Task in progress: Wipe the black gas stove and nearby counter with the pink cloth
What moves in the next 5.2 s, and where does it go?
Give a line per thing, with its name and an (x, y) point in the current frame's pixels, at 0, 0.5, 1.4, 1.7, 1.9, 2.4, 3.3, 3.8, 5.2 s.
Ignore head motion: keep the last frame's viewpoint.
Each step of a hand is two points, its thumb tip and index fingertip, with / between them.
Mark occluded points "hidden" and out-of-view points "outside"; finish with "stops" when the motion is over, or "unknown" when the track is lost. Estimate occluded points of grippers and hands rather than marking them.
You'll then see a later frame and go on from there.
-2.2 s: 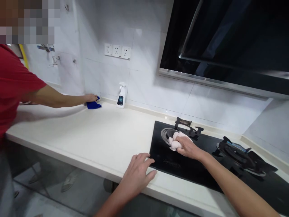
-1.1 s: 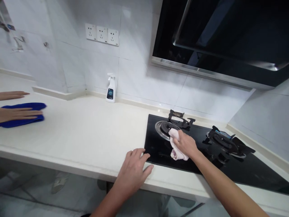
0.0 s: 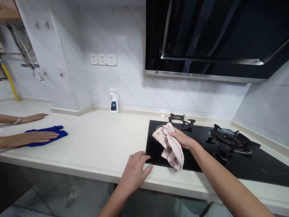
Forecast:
pink cloth: (170, 145) (161, 143) (166, 145) (184, 144) (188, 136) (185, 143) (162, 154) (192, 155) (148, 155)
left hand: (149, 166)/(151, 159) (149, 166)/(151, 158) (148, 165)/(150, 158) (148, 164)/(150, 158) (148, 164)/(150, 159) (149, 163)/(151, 156) (147, 159)/(148, 150) (150, 161)/(149, 155) (146, 156)/(145, 148)
right hand: (168, 134)/(166, 130) (157, 148)/(155, 140) (169, 150)/(166, 146) (186, 141)/(184, 139) (187, 131)/(186, 128) (181, 147)/(182, 143) (161, 166)/(164, 162) (197, 162)/(199, 163) (145, 168)/(146, 159)

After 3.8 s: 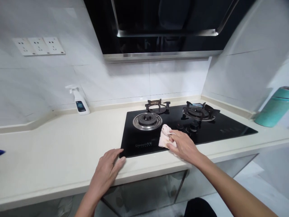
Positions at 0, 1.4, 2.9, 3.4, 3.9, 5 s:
pink cloth: (166, 137) (121, 153) (281, 134) (224, 123) (206, 125) (193, 122)
left hand: (123, 158)/(124, 151) (118, 154)/(118, 146) unknown
right hand: (170, 143)/(172, 142) (118, 167)/(119, 157) (271, 122)/(282, 123) (221, 124)/(225, 119) (201, 122)/(199, 120) (194, 121)/(190, 119)

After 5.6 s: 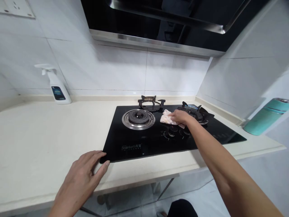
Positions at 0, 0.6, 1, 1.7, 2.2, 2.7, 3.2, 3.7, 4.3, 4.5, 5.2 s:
pink cloth: (169, 119) (148, 131) (163, 142) (202, 140) (189, 125) (180, 129) (167, 122) (140, 138) (200, 139) (192, 143) (153, 158)
right hand: (171, 119)/(168, 117) (142, 145)/(142, 134) (157, 149)/(157, 139) (203, 141)/(201, 135) (182, 120)/(181, 121) (182, 133)/(180, 131) (169, 127)/(167, 124) (131, 149)/(132, 136) (195, 142)/(198, 135) unknown

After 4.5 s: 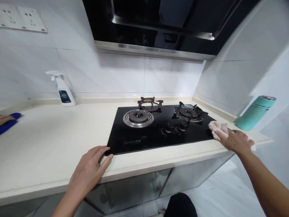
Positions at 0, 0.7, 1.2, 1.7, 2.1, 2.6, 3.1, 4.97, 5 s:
pink cloth: (187, 138) (152, 150) (126, 162) (150, 153) (153, 148) (101, 162) (92, 179) (41, 196) (50, 194)
left hand: (112, 155)/(110, 150) (112, 156)/(112, 149) (98, 155)/(100, 145) (160, 171)/(154, 142) (165, 150)/(161, 139) (107, 159)/(107, 149) (102, 178)/(98, 168) (46, 208)/(47, 179) (55, 207)/(54, 178)

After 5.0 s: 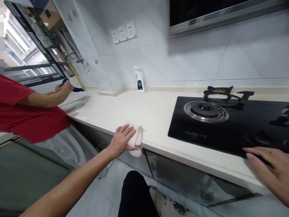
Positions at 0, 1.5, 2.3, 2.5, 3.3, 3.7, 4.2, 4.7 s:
pink cloth: (135, 140) (237, 160) outside outside outside outside (223, 140) (235, 122)
left hand: (137, 148)/(137, 132) (192, 140)/(190, 135) (195, 143)/(190, 135) (195, 142)/(191, 135) (191, 141)/(190, 136) (190, 141)/(190, 136) (188, 140)/(190, 137) (187, 141)/(189, 138)
right hand: (250, 158)/(244, 152) (222, 161)/(228, 150) outside outside outside outside (220, 118)/(220, 112) (231, 124)/(235, 112)

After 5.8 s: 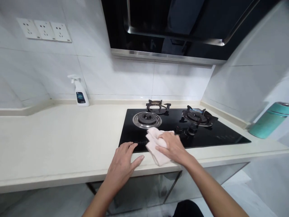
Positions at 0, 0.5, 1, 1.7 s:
pink cloth: (158, 145) (192, 145) (135, 155) (136, 151)
left hand: (141, 156)/(138, 146) (142, 156)/(139, 148) (134, 151)/(133, 141) (125, 154)/(119, 138)
right hand: (157, 148)/(158, 140) (192, 145)/(196, 138) (137, 158)/(135, 146) (139, 145)/(138, 138)

